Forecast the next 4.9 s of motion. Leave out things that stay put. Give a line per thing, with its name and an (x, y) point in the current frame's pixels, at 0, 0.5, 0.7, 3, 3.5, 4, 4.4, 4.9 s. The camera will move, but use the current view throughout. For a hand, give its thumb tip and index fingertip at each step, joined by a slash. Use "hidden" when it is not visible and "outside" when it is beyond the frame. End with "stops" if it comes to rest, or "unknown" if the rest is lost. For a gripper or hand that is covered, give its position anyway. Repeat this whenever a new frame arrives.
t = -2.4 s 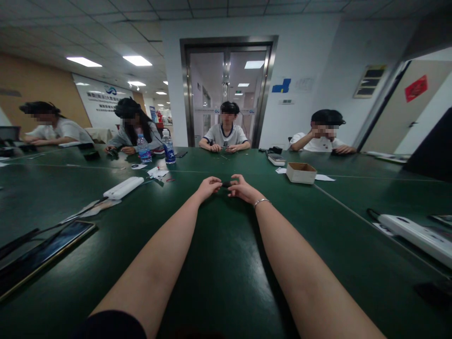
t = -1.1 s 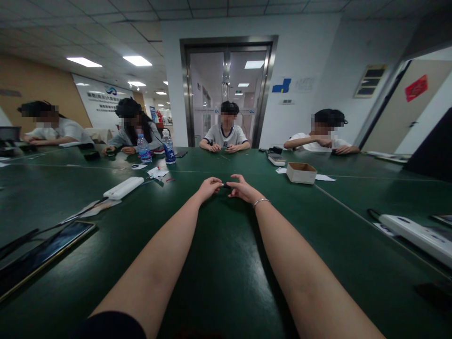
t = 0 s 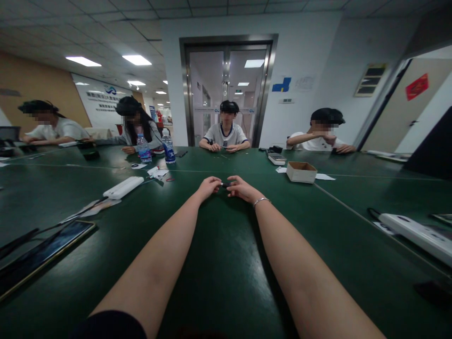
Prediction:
black round mount piece: (222, 186) (220, 188) (220, 188) hidden (98, 226) (86, 234) (76, 241) (76, 241)
right hand: (226, 186)/(228, 180) (226, 192)/(225, 184) (227, 192)/(225, 185) (225, 197)/(226, 193) (222, 194)/(224, 192) (220, 193)/(223, 190) (222, 190)/(225, 187) (226, 191)/(223, 187)

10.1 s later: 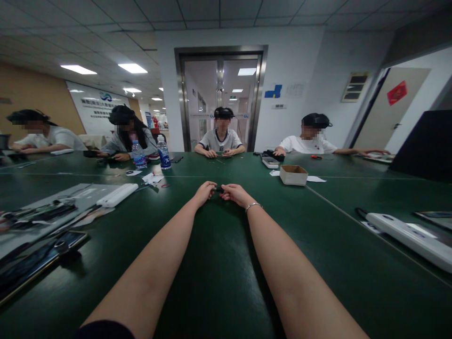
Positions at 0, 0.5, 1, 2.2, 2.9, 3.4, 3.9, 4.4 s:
left hand: (214, 185)/(216, 186) (215, 184)/(218, 187) (215, 189)/(218, 186) (218, 186)/(215, 191) (215, 182)/(212, 197) (218, 184)/(216, 191) (218, 185)/(216, 193) (216, 183)/(214, 194)

